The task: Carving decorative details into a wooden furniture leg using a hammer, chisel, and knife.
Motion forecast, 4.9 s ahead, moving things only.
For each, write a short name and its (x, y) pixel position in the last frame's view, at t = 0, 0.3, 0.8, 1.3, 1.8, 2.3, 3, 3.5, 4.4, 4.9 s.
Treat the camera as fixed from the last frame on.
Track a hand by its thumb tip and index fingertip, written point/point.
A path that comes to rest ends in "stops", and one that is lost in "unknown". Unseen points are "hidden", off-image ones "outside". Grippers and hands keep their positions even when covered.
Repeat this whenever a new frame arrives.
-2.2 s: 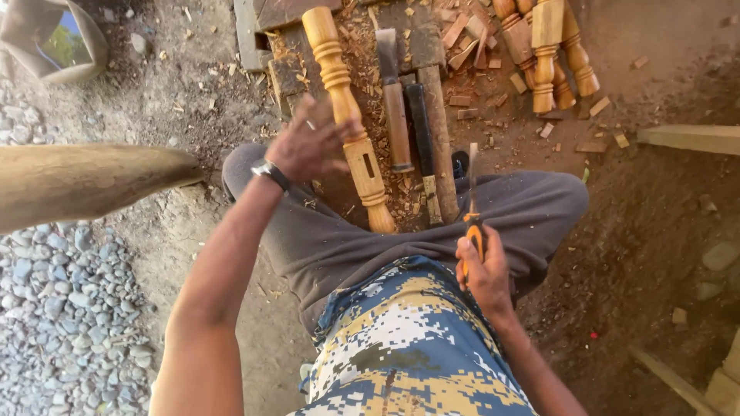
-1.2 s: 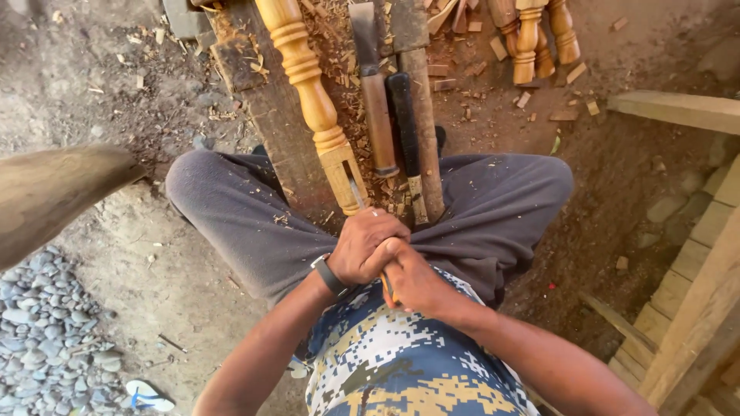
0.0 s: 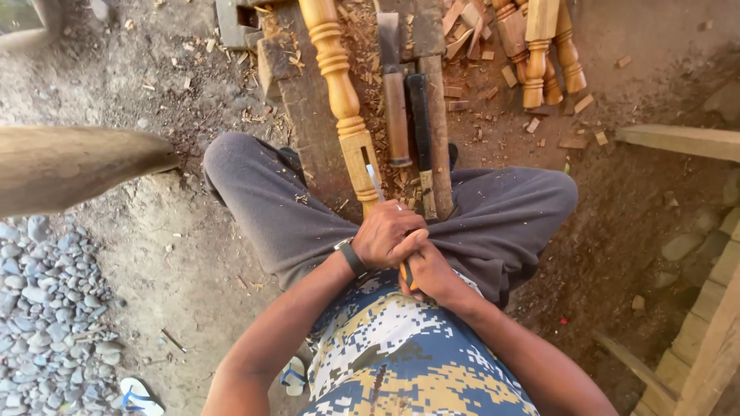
turned light wooden leg with mortise slots: (346, 104) (347, 106) (345, 106) (339, 94) (339, 94) (316, 77) (321, 83) (310, 54) (344, 76) (339, 94)
narrow chisel with orange and black handle: (392, 231) (399, 241) (386, 231) (448, 223) (509, 215) (487, 162) (493, 153) (501, 153) (515, 214) (368, 170)
left hand: (424, 236)/(417, 236) (425, 232)/(413, 242) (409, 228)/(405, 234) (426, 272)/(435, 249) (313, 113)/(280, 76) (345, 110)/(308, 62) (336, 72)/(278, 42) (326, 79)/outside (355, 132)/(372, 115) (375, 184)/(345, 165)
right hand: (408, 252)/(396, 270) (414, 245)/(400, 268) (400, 243)/(388, 263) (400, 255)/(397, 253) (492, 236)/(512, 220) (467, 176)/(481, 166) (472, 172)/(485, 162) (478, 175)/(491, 165) (494, 239)/(517, 223) (375, 198)/(383, 168)

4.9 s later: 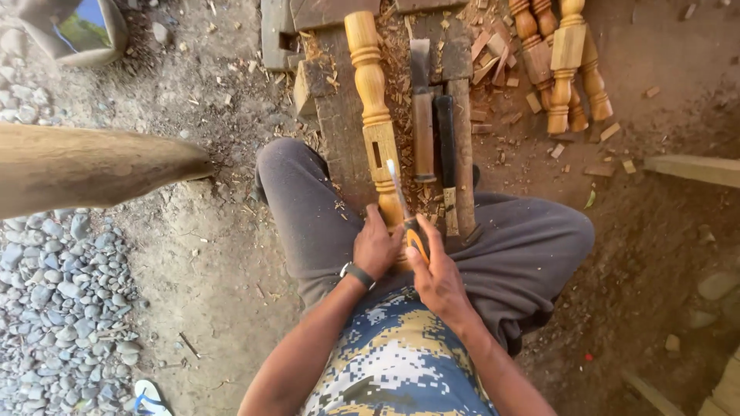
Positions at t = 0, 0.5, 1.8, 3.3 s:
narrow chisel with orange and black handle: (408, 218) (386, 207) (385, 218) (439, 217)
left hand: (407, 226)/(378, 205) (402, 230)/(381, 209) (397, 228)/(377, 220) (401, 219)/(381, 203)
right hand: (416, 248)/(422, 217) (388, 227)/(398, 204) (385, 246)/(395, 219) (436, 242)/(448, 227)

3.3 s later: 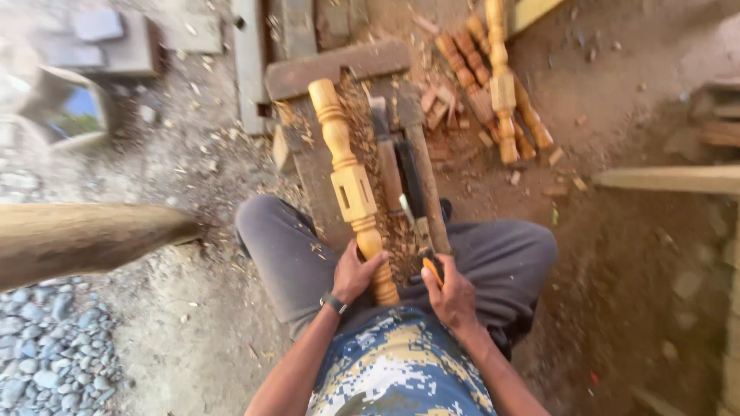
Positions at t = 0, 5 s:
narrow chisel with orange and black handle: (423, 248) (383, 154)
left hand: (389, 254)/(369, 243) (303, 186)/(291, 174)
right hand: (424, 272)/(433, 257) (565, 221)/(570, 215)

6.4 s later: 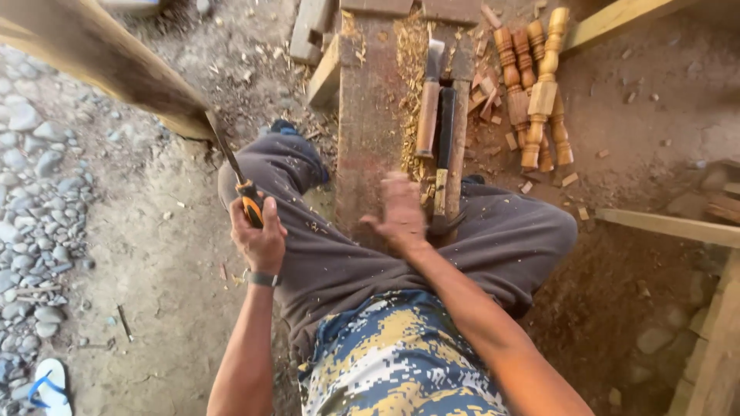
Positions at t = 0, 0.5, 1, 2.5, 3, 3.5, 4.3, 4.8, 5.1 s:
turned light wooden leg with plain block: (543, 91) (543, 91) (543, 91) (543, 91) (540, 116) (549, 107) (398, 140) (380, 152) (380, 152)
narrow chisel with orange and black handle: (243, 183) (255, 157) (255, 156) hidden hidden hidden (287, 119) (362, 170) (513, 248)
left hand: (271, 200)/(261, 198) (278, 173)/(276, 170) (277, 167)/(274, 162) unknown
right hand: (363, 225)/(382, 186) (377, 227)/(389, 199) (398, 106)/(396, 81) (529, 197)/(540, 197) (524, 172)/(541, 172) (539, 160)/(551, 165) (384, 207)/(404, 192) (405, 205)/(407, 188) (517, 229)/(506, 232)

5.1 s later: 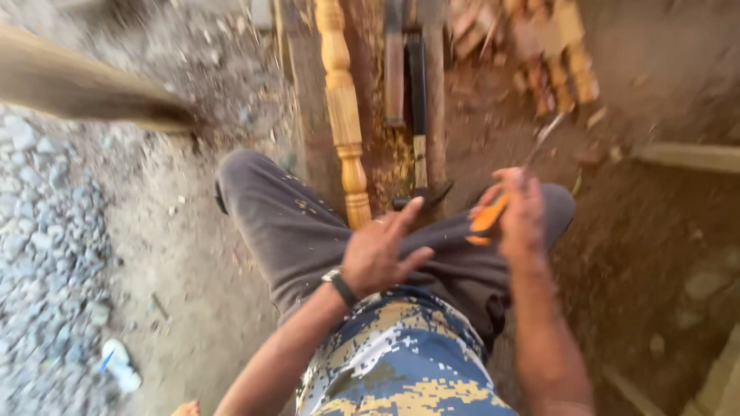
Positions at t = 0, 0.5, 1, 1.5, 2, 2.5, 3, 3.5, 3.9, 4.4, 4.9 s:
narrow chisel with orange and black handle: (512, 187) (523, 256) (588, 297) (534, 273) (579, 233) (563, 201) (540, 208) (553, 174) (566, 175) (447, 232) (324, 239)
left hand: (423, 254)/(414, 203) (398, 313)/(396, 313) (399, 300)/(384, 292) (431, 322)/(416, 310) (304, 243)/(278, 219) (277, 224)/(255, 200) (277, 211)/(263, 192) (282, 223)/(267, 201) (264, 192)/(253, 180) (423, 248)/(431, 210) (347, 246)/(352, 232)
right hand: (508, 175)/(497, 177) (507, 257)/(508, 256) (579, 295)/(577, 293) (525, 286)/(530, 278) (573, 248)/(573, 239) (577, 220)/(587, 225) (538, 224)/(548, 230) (559, 190)/(573, 197) (563, 188)/(575, 193) (443, 240)/(452, 224) (433, 275)/(435, 287)

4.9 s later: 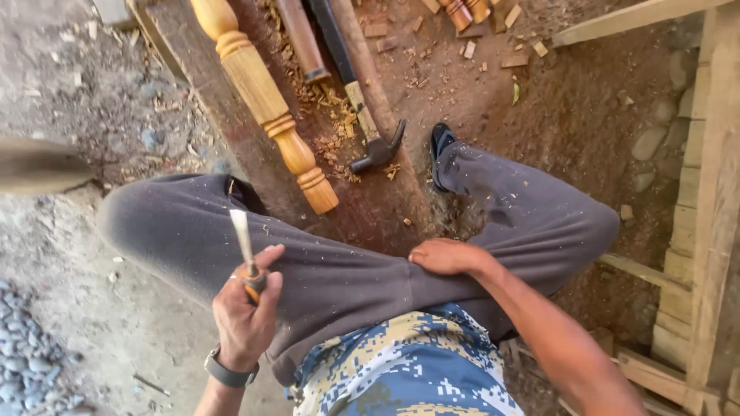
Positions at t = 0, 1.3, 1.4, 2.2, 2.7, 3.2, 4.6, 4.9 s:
narrow chisel with orange and black handle: (252, 273) (380, 179) (352, 156) (283, 121) stops
wide chisel with wooden handle: (298, 32) (298, 32) (298, 32) outside outside (91, 86) (62, 82) outside
claw hammer with black grip: (347, 75) (347, 75) (347, 75) (347, 75) (348, 57) (484, 156) (448, 178) (443, 167)
left hand: (278, 276)/(278, 254) (295, 350)/(285, 348) (291, 356)/(281, 358) (280, 42)/(274, 26) (278, 30)/(292, 19) (168, 26)/(207, 21) (154, 117)/(90, 28) (30, 87)/outside
right hand: (412, 256)/(420, 267) (377, 227)/(363, 191) (352, 205)/(344, 173) (344, 113)/(335, 116) (363, 124)/(358, 119) (424, 146)/(427, 123) (423, 152)/(439, 145) (422, 151)/(437, 154)

